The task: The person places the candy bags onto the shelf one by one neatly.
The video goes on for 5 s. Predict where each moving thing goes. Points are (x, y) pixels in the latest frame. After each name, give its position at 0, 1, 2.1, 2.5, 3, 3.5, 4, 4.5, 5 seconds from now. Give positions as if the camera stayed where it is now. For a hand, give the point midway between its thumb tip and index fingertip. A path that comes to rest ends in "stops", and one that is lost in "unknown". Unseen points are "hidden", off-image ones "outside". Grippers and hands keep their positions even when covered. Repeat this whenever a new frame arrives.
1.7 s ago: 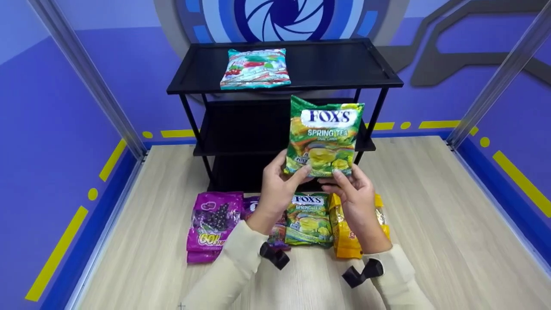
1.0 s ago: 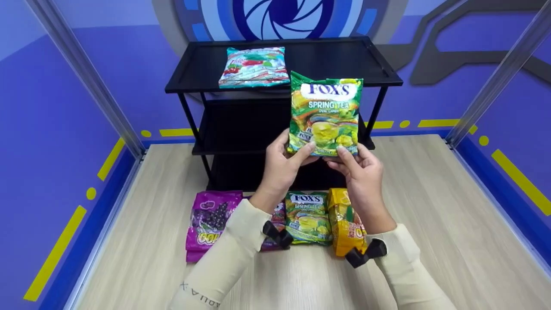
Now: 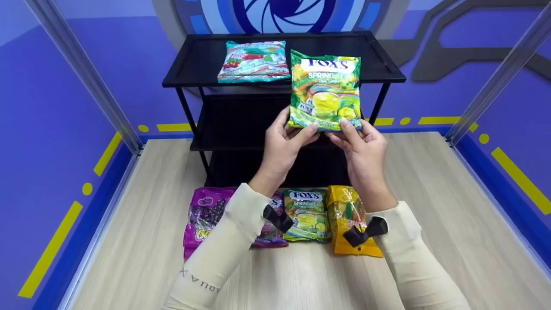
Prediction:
green Fox's Spring Tea candy bag: (325, 92) (327, 82) (328, 76) (327, 72) (324, 68) (322, 64) stops
left hand: (310, 116) (311, 132) (318, 115) (318, 105) (317, 99) (316, 93) (316, 90) (317, 93) (318, 112)
right hand: (345, 122) (359, 106) (363, 99) (361, 90) (358, 85) (355, 81) (353, 79) (360, 80) (369, 108)

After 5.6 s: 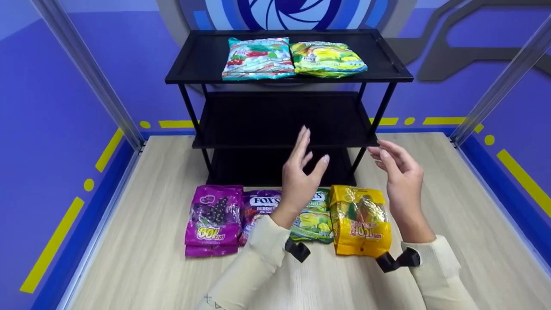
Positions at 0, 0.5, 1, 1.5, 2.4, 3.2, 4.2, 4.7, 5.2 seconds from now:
yellow Lot 100 gummy bag: (360, 221) (360, 221) (360, 221) (360, 221) (360, 220) (359, 219) (367, 217) (358, 212) (344, 208)
left hand: (320, 145) (320, 169) (325, 182) (330, 195) (341, 212) (342, 213) (343, 211) (336, 208) (323, 205)
right hand: (383, 149) (389, 171) (389, 186) (390, 198) (381, 209) (384, 209) (393, 208) (385, 203) (374, 203)

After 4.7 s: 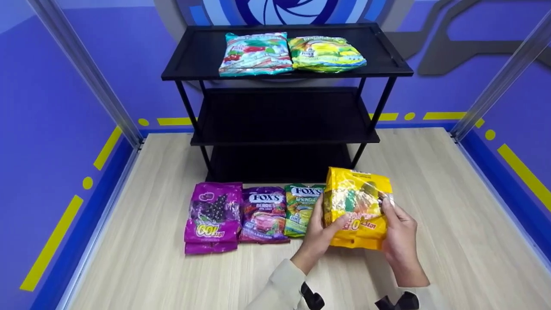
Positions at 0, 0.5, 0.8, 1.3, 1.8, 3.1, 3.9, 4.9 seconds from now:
yellow Lot 100 gummy bag: (357, 208) (344, 204) (338, 203) (327, 198) (317, 190) (281, 171) (265, 160) (261, 155)
left hand: (336, 204) (322, 201) (315, 201) (305, 197) (292, 194) (260, 183) (245, 170) (240, 162)
right hand: (385, 199) (374, 199) (368, 201) (347, 206) (337, 197) (305, 177) (292, 185) (284, 176)

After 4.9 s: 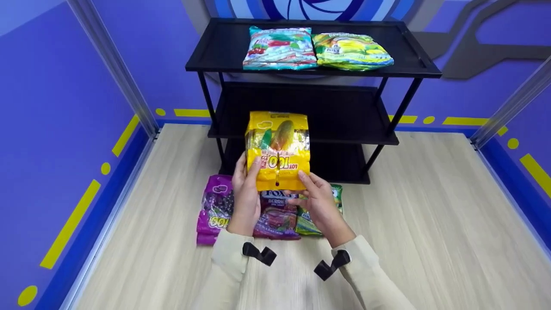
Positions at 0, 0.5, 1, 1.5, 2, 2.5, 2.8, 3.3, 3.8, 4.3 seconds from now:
yellow Lot 100 gummy bag: (278, 151) (276, 147) (276, 143) (277, 139) (276, 137) (273, 132) (271, 130) (271, 127) (271, 125) (272, 123)

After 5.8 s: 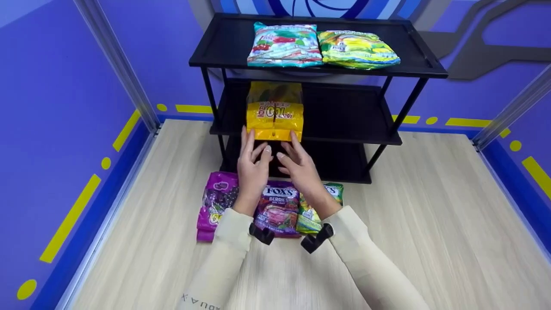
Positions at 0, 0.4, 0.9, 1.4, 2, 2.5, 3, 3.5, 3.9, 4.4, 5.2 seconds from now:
left hand: (263, 141) (264, 141) (255, 147) (242, 157) (229, 170) (215, 183) (213, 192) stops
right hand: (288, 145) (286, 149) (287, 165) (279, 190) (274, 204) (274, 206) (274, 209) (281, 198) (280, 200) stops

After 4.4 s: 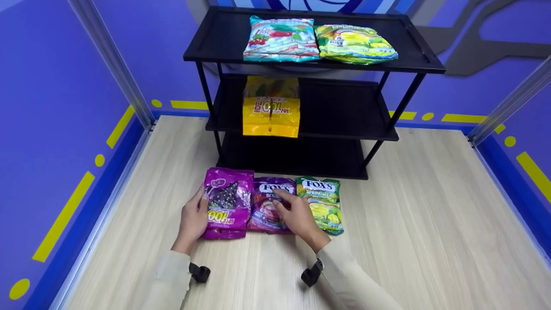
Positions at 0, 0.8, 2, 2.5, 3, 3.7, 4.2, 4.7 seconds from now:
magenta Lot 100 blackcurrant gummy bag: (226, 203) (228, 201) (256, 200) (272, 199) (288, 196) (303, 195) (310, 187) (325, 176)
left hand: (208, 192) (209, 190) (231, 192) (248, 191) (262, 199) (280, 205) (285, 196) (301, 187)
right hand: (277, 198) (277, 199) (276, 198) (287, 195) (306, 195) (323, 198) (327, 210) (333, 199)

